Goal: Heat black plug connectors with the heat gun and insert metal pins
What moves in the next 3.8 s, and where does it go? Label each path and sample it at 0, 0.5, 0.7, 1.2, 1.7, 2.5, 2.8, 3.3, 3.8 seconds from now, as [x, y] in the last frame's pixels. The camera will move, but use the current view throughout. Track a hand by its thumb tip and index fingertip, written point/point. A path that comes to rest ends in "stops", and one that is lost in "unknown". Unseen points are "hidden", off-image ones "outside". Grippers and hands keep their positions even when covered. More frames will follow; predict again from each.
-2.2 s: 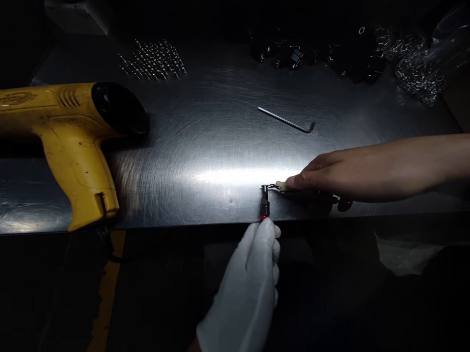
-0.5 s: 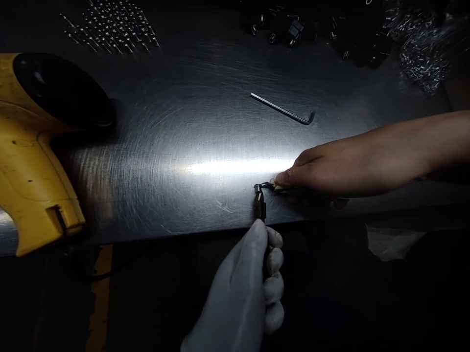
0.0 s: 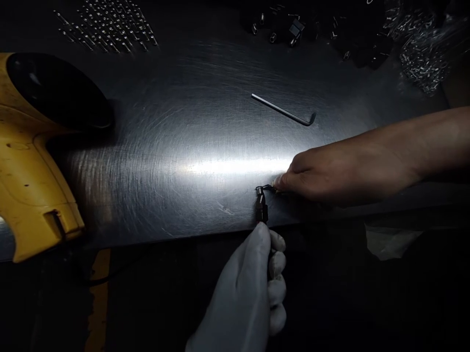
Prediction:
red and black pliers: [262, 213] [262, 213] [262, 213] [261, 215] [260, 218] [254, 218] stops
left hand: [273, 224]/[281, 248] [270, 229]/[283, 247] [264, 229]/[281, 250] [266, 224]/[283, 245] [259, 222]/[281, 244] [246, 224]/[275, 249] [249, 224]/[275, 249] [248, 226]/[271, 249] [246, 227]/[268, 255]
right hand: [280, 188]/[306, 207] [278, 188]/[314, 206] [279, 191]/[312, 214] [276, 187]/[302, 202] unknown

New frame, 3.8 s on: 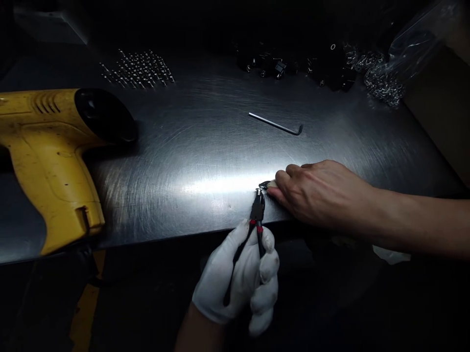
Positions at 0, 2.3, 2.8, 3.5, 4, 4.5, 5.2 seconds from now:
red and black pliers: [257, 215] [50, 37] [75, 65] [77, 63] [71, 74] [78, 74] [100, 72]
cream-handled cutters: [273, 185] [287, 119] [288, 119] [290, 119] [288, 121] [288, 121] [284, 118]
small metal pin: [258, 191] [107, 51] [119, 83] hidden hidden hidden hidden
left hand: [249, 225]/[271, 246] [62, 50]/[12, 57] [78, 69]/[33, 59] [83, 71]/[30, 49] [86, 82]/[43, 71] [102, 84]/[62, 80] [121, 80]/[86, 82]
right hand: [273, 190]/[289, 191] [282, 119]/[282, 117] unknown

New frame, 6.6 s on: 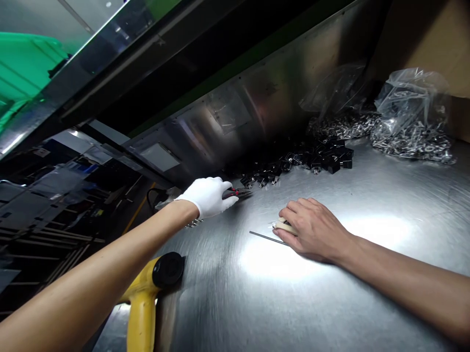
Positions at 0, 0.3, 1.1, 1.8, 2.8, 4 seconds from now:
red and black pliers: [235, 193] [232, 188] [237, 206] [240, 200] [256, 279] outside
cream-handled cutters: [285, 227] [286, 227] [286, 226] [287, 226] [303, 226] [303, 226]
black plug connector: [247, 182] [247, 182] [249, 192] [247, 191] [276, 253] [210, 315]
left hand: [238, 196]/[227, 189] [236, 193]/[225, 189] [246, 207]/[234, 218] [246, 202]/[236, 213] [255, 311]/[250, 298] outside
right hand: [278, 228]/[286, 224] [278, 229]/[286, 224] [278, 229]/[286, 223] [280, 227]/[288, 224] [277, 273]/[270, 255] [292, 265]/[277, 252]

